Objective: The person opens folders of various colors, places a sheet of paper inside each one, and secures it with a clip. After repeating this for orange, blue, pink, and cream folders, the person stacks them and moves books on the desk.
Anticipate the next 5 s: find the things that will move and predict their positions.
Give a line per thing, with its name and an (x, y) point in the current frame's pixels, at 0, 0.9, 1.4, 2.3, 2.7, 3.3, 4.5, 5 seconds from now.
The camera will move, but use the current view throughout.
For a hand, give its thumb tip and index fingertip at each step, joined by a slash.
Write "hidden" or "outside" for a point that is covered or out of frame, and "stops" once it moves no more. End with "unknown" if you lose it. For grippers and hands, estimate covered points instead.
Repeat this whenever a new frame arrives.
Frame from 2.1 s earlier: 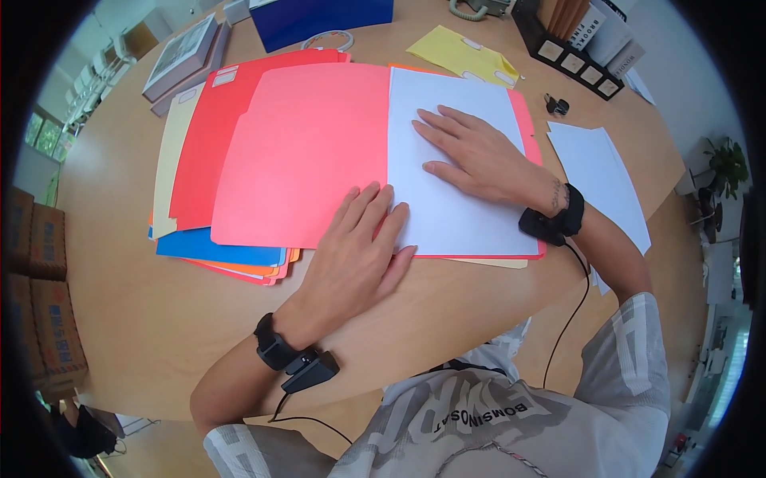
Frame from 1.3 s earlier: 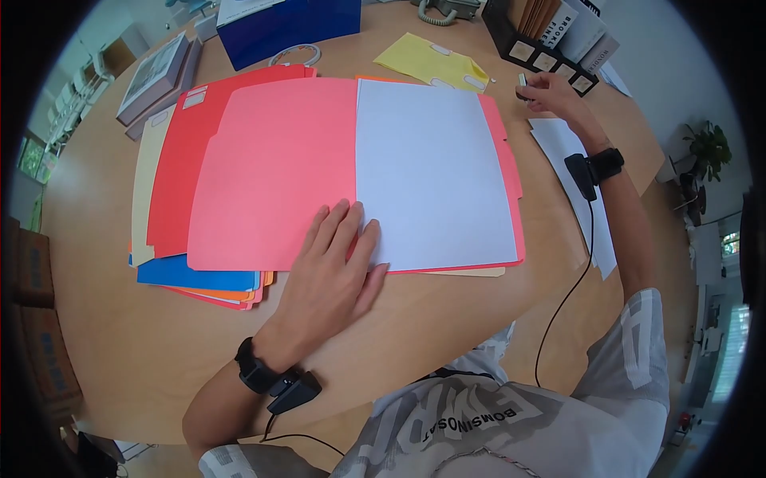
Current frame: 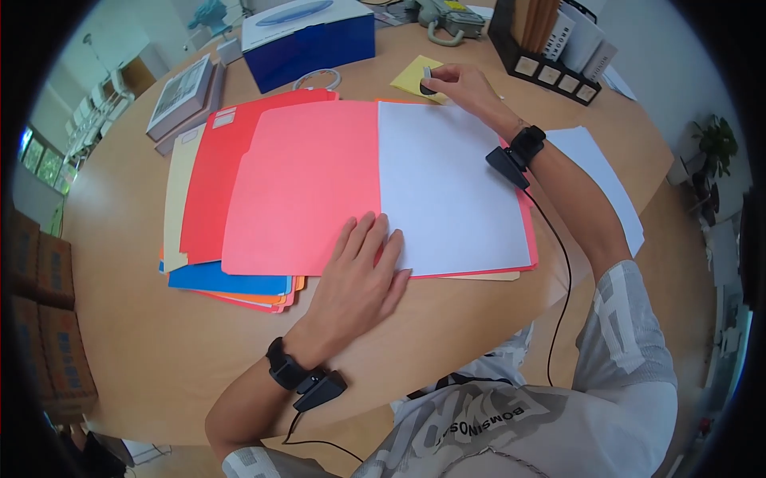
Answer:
red folder with pink interior: (369, 185) (369, 185) (378, 176) (448, 203) (453, 202) (437, 200) (212, 188) (212, 188)
small black stapler: (429, 82) (535, 121) stops
red folder with pink interior: hidden hidden hidden hidden hidden (444, 287) (459, 193) (386, 181)
left hand: (401, 272)/(396, 236) (353, 281)/(360, 235) (358, 263)/(389, 246) (421, 298)/(439, 256) (418, 298)/(432, 254) (361, 260)/(389, 231) (469, 261)/(454, 226) (358, 222)/(365, 238)
right hand: (427, 82)/(433, 80) (471, 190)/(458, 156) (472, 191)/(459, 157) (462, 111)/(455, 102) (432, 122)/(424, 104) (526, 86)/(512, 79) (514, 136)/(505, 149) (511, 144)/(511, 164)

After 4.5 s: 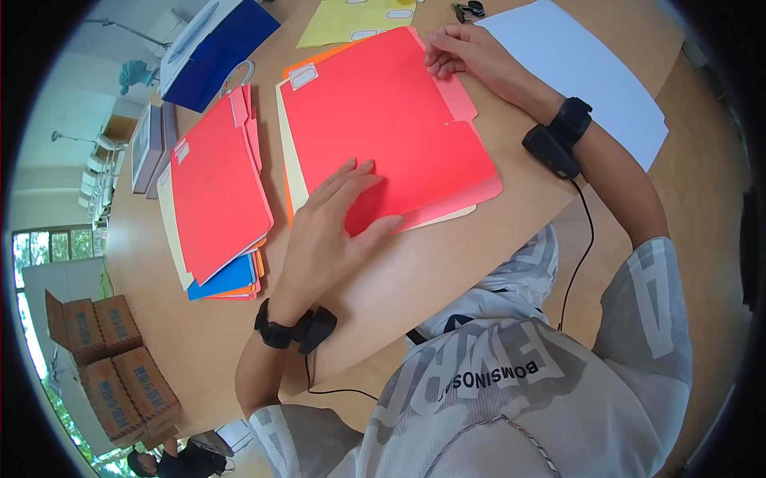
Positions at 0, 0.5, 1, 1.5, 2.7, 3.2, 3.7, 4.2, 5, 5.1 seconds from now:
small black stapler: (468, 11) (468, 11) (468, 11) (468, 11) (468, 11) (468, 11) (468, 11) (468, 11) (308, 49) (301, 55)
red folder with pink interior: (383, 131) (304, 152) (299, 173) stops
white paper sheet: (580, 78) (580, 78) (582, 76) (555, 63) (346, 147) (350, 140) (363, 143) (374, 161) (362, 160) (362, 160)
left hand: (391, 214)/(369, 178) (247, 226)/(264, 233) (286, 259)/(283, 267) (286, 235)/(285, 235) (314, 246)/(299, 210) (322, 250)/(305, 213) (327, 261)/(306, 221) (338, 280)/(318, 239) stops
right hand: (431, 39)/(431, 59) (426, 52)/(442, 72) (504, 32)/(512, 37) (535, 49)/(552, 57) (347, 140)/(316, 112) (349, 132)/(317, 106) (372, 66)/(362, 42) (395, 49)/(395, 30) (292, 41)/(304, 39) (282, 45)/(295, 42)

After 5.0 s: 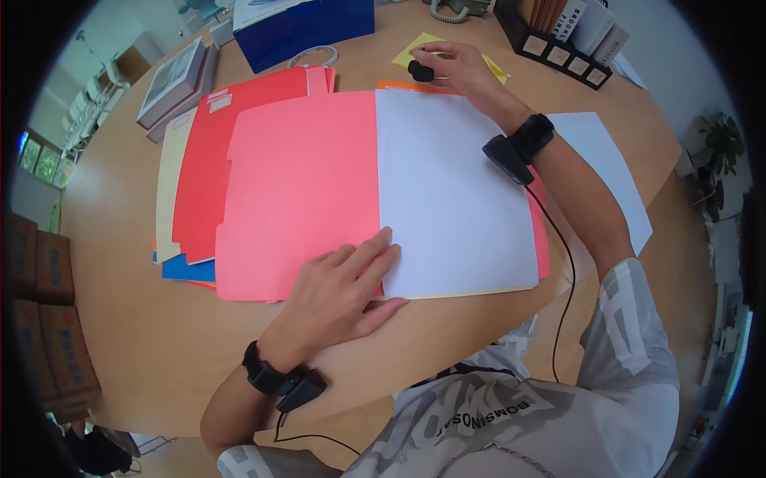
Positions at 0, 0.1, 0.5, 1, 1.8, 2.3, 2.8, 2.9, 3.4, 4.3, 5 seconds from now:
small black stapler: (421, 71) (410, 71) (400, 76) (413, 75) (524, 96) (529, 90) stops
red folder with pink interior: (369, 189) (369, 189) (369, 189) (369, 189) (369, 189) (364, 196) (492, 180) (481, 185) (463, 204) (469, 203) (277, 153)
left hand: (392, 298)/(390, 251) (393, 299)/(390, 251) (394, 300)/(392, 250) (395, 302)/(393, 252) (394, 300)/(392, 252) (297, 298)/(314, 266) (465, 342)/(500, 326) (457, 314)/(484, 271) (434, 313)/(453, 256) (423, 311)/(442, 279) (192, 236)/(206, 215)
right hand: (416, 55)/(415, 59) (403, 53)/(403, 57) (388, 62)/(395, 62) (402, 58)/(411, 59) (506, 105)/(503, 83) (472, 206)/(450, 165) (529, 160)/(513, 140) (551, 149)/(538, 137) (485, 95)/(476, 78) (497, 90)/(482, 80) (530, 110)/(514, 111)

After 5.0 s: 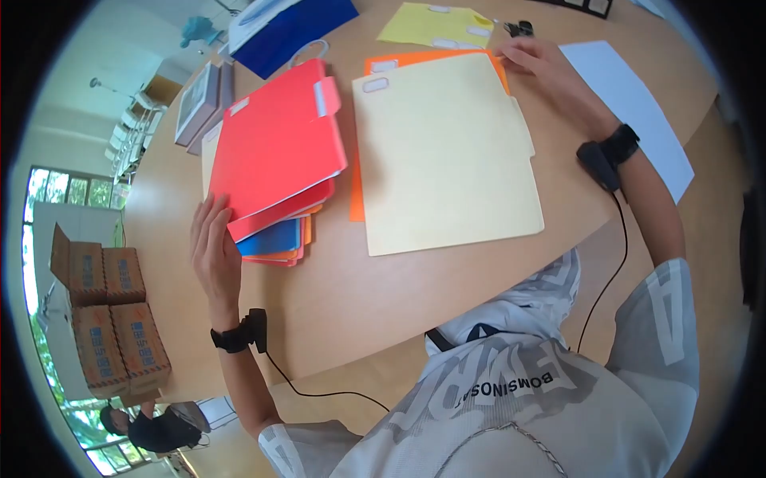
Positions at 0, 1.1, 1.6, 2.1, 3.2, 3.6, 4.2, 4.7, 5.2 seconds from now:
red folder with pink interior: (278, 146) (226, 159) stops
cream folder: (443, 155) (449, 144) (418, 148) (354, 142) (361, 146) stops
white paper sheet: (631, 108) (631, 108) (631, 108) (631, 108) (617, 108) (613, 109) (505, 144) (402, 164) (424, 152)
left hand: (221, 222)/(228, 205) (454, 241)/(450, 194) (327, 176)/(332, 178) (334, 249)/(326, 265) (377, 206)/(372, 206) unknown
right hand: (511, 47)/(500, 53) (514, 50)/(502, 58) (501, 76)/(496, 83) (495, 103)/(489, 102) (580, 82)/(588, 77) (589, 69)/(594, 72) (436, 77)/(462, 90) (408, 139)/(404, 113) (411, 146)/(399, 109)

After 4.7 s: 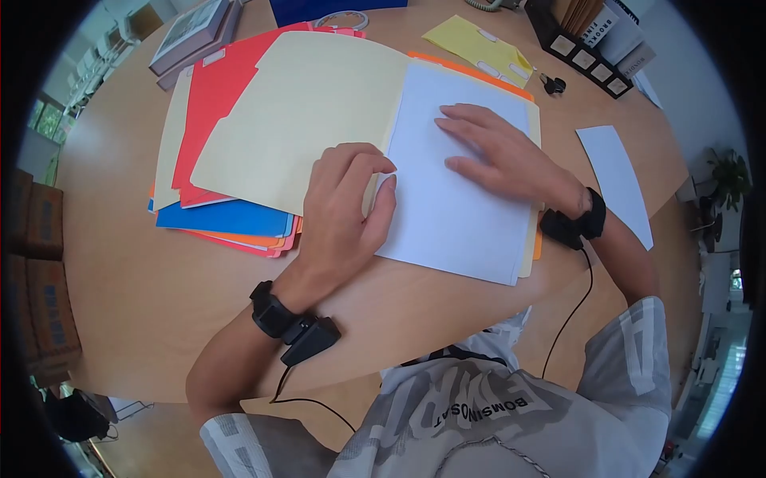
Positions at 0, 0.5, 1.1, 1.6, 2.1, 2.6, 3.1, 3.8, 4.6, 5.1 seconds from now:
small black stapler: (552, 85) (552, 85) (558, 83) (519, 58) (432, 47) (535, 66) (558, 95) stops
cream folder: (381, 137) (381, 137) (381, 137) (381, 137) (381, 137) (381, 137) (381, 137) (370, 140) (488, 166) (484, 176)
white paper sheet: (458, 173) (461, 167) (460, 167) (460, 167) (460, 167) (460, 167) (460, 167) (460, 167) (460, 167) (504, 276)
left hand: (385, 182)/(385, 162) (398, 206)/(397, 166) (398, 209)/(399, 168) (399, 212)/(398, 169) (400, 211)/(396, 169) (399, 211)/(396, 169) (396, 209)/(398, 172) (298, 209)/(336, 183) (448, 251)/(465, 205) (446, 273)/(463, 218)
right hand: (453, 149)/(450, 121) (446, 156)/(442, 114) (539, 80)/(544, 68) (517, 60)/(515, 60) (423, 47)/(431, 44) (528, 65)/(535, 61) (518, 114)/(517, 90) (488, 157)/(476, 120) (567, 106)/(560, 99) (489, 87)/(485, 69)

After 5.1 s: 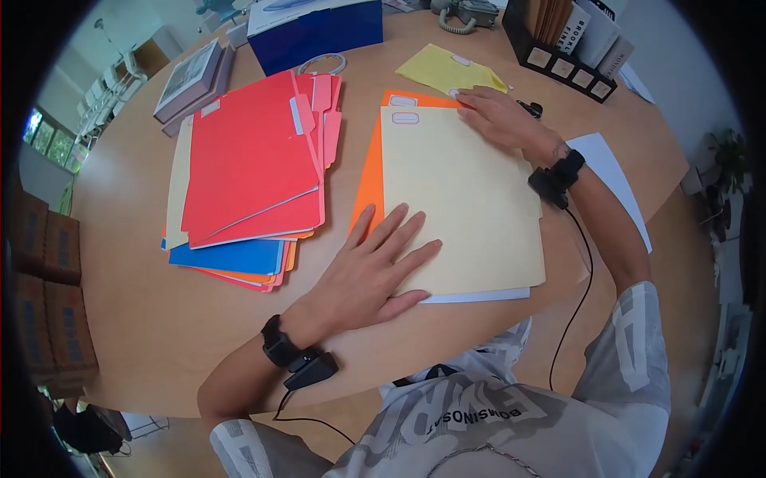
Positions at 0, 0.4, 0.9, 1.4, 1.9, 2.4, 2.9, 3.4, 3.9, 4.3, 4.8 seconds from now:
cream folder: (461, 201) (460, 204) (466, 201) (334, 175) (293, 149) (242, 160) stops
white paper sheet: (479, 295) (479, 301) (489, 285) (321, 244) (270, 238) (268, 231) hidden hidden hidden hidden hidden
orange folder: (369, 179) (369, 179) (369, 179) (369, 179) (369, 179) (454, 180) (384, 158) (396, 164) (393, 182) stops
white paper sheet: (614, 179) (614, 179) (614, 179) (614, 179) (614, 179) (614, 179) (614, 179) (614, 179) (609, 192) (545, 219) (496, 199)
left hand: (420, 296)/(432, 245) (419, 307)/(437, 254) (406, 286)/(430, 263) (220, 220)/(233, 200) (242, 239)/(250, 206) (435, 255)/(433, 214) (285, 190)/(292, 194) (390, 234)/(387, 212) (419, 256)/(421, 212) (440, 265)/(438, 218) (435, 264)/(429, 208)
right hand: (459, 114)/(456, 96) (426, 126)/(422, 112) (538, 106)/(520, 107) (532, 120)/(519, 123) (519, 133)/(510, 131) (541, 123)/(531, 120) (497, 183)/(489, 175) (509, 185)/(500, 177) (588, 188)/(597, 190) (505, 162)/(519, 177) (478, 182)/(475, 149)

